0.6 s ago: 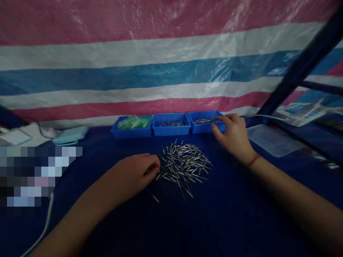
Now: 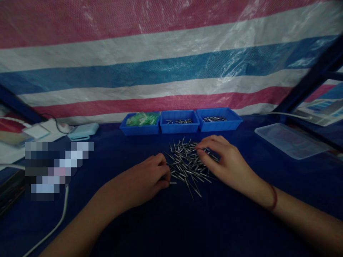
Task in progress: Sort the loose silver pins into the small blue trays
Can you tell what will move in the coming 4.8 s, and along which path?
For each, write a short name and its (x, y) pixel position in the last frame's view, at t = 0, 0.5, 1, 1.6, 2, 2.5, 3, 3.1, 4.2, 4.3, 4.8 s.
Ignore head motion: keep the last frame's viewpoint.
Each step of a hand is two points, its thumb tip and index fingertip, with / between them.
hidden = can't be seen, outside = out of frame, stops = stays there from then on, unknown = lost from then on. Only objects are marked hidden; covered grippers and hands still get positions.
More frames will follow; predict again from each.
silver pin: (171, 183) (186, 162) (190, 160) (190, 156) (192, 153) (224, 111) hidden hidden hidden hidden hidden
left hand: (167, 180)/(169, 185) (185, 162)/(188, 163) (189, 160)/(190, 160) (187, 158)/(190, 158) (185, 157)/(189, 155) (179, 155)/(184, 152) (165, 153)/(169, 151) (166, 155)/(168, 155) (188, 162)/(191, 160) (187, 161)/(192, 161) (185, 160)/(192, 159)
right hand: (200, 151)/(196, 151) (188, 168)/(185, 171) (191, 166)/(188, 172) (192, 162)/(186, 167) (196, 157)/(189, 156) (226, 112)/(223, 113) (206, 140)/(202, 136) (200, 147)/(195, 145) (191, 167)/(190, 173) stops

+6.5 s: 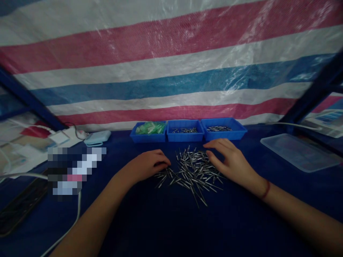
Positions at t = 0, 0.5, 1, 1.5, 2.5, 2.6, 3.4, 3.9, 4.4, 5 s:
silver pin: hidden hidden hidden (191, 165) (196, 169) (195, 169) (190, 166) (219, 124) hidden hidden
left hand: (167, 165)/(171, 167) (170, 169)/(172, 172) (176, 175)/(176, 173) (190, 167)/(191, 171) (199, 172)/(198, 175) (198, 171)/(197, 173) (193, 168)/(190, 169) (190, 164)/(183, 148) (166, 150)/(168, 150) (183, 176)/(185, 174)
right hand: (208, 153)/(203, 149) (201, 163)/(194, 161) (200, 166)/(194, 164) (197, 169)/(192, 167) (200, 169)/(196, 169) (200, 170)/(196, 169) (198, 167)/(197, 168) (222, 132)/(220, 134) (212, 146)/(208, 146) (205, 156)/(200, 155)

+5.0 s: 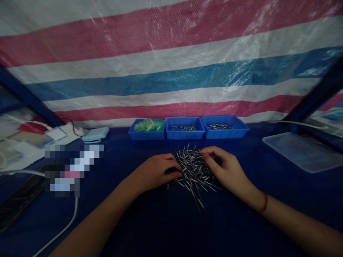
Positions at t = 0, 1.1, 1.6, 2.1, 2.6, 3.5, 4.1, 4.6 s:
silver pin: hidden hidden hidden hidden hidden hidden (174, 169) (197, 172)
left hand: (181, 175)/(183, 173) (195, 170)/(198, 173) (195, 170)/(195, 174) (189, 167)/(190, 169) (192, 168)/(193, 163) (165, 167)/(167, 167) (170, 171)/(173, 168) (197, 179)/(199, 184)
right hand: (204, 154)/(200, 154) (198, 168)/(195, 167) (200, 168)/(197, 168) (197, 167)/(193, 169) (198, 165)/(194, 170) (206, 153)/(202, 151) (202, 158)/(197, 156) (201, 171)/(195, 170)

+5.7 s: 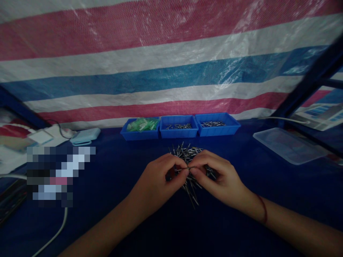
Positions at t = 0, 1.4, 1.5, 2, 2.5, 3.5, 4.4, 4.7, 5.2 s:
silver pin: hidden (162, 171) (162, 171) (166, 170) (181, 164) (190, 168) (184, 164) (219, 114) hidden
left hand: (187, 172)/(187, 173) (157, 173)/(157, 170) (159, 178)/(158, 172) (161, 169)/(161, 174) (171, 161)/(172, 166) (188, 171)/(189, 175) (183, 168)/(183, 165) (183, 175)/(184, 164) (159, 180)/(157, 178)
right hand: (193, 170)/(189, 170) (204, 146)/(202, 150) (201, 150)/(200, 155) (199, 158)/(197, 162) (190, 173)/(187, 168) (194, 169)/(190, 168) (191, 169)/(189, 169) (223, 122)/(222, 123) (205, 145)/(201, 142)

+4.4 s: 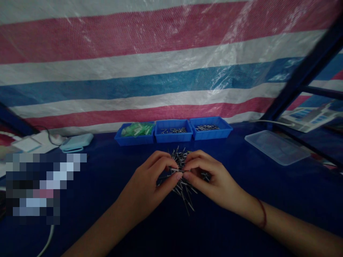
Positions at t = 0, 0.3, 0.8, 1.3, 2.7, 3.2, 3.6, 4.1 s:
silver pin: (177, 171) (211, 119) hidden hidden hidden hidden hidden hidden
silver pin: hidden hidden (155, 177) (160, 172) (181, 172) (179, 171) (177, 170) (200, 129)
left hand: (178, 174)/(177, 171) (177, 181)/(179, 169) (154, 187)/(151, 184) (155, 171)/(155, 176) (182, 177)/(183, 178) (179, 174)/(180, 173) (179, 173)/(178, 171) (172, 171)/(171, 155)
right hand: (185, 175)/(183, 174) (216, 127)/(215, 127) (199, 149)/(196, 147) (189, 167)/(183, 167) (185, 174)/(184, 176) (187, 173)/(183, 174) (187, 172)/(183, 173) (208, 135)/(206, 137)

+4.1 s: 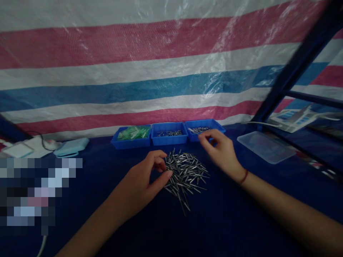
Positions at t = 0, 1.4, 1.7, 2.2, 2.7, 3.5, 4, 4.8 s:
silver pin: hidden (164, 181) (174, 166) (178, 171) (179, 171) (189, 139) hidden hidden
left hand: (168, 173)/(166, 158) (158, 183)/(158, 189) (169, 167)/(172, 168) (176, 171)/(180, 171) (179, 175)/(182, 175) (165, 166)/(164, 158) (160, 163)/(163, 164) (173, 174)/(177, 173)
right hand: (202, 137)/(200, 139) (193, 157)/(190, 160) (182, 172)/(178, 167) (181, 173)/(178, 171) (182, 173)/(181, 173) (197, 145)/(193, 146) (203, 142)/(200, 139) (180, 178)/(176, 177)

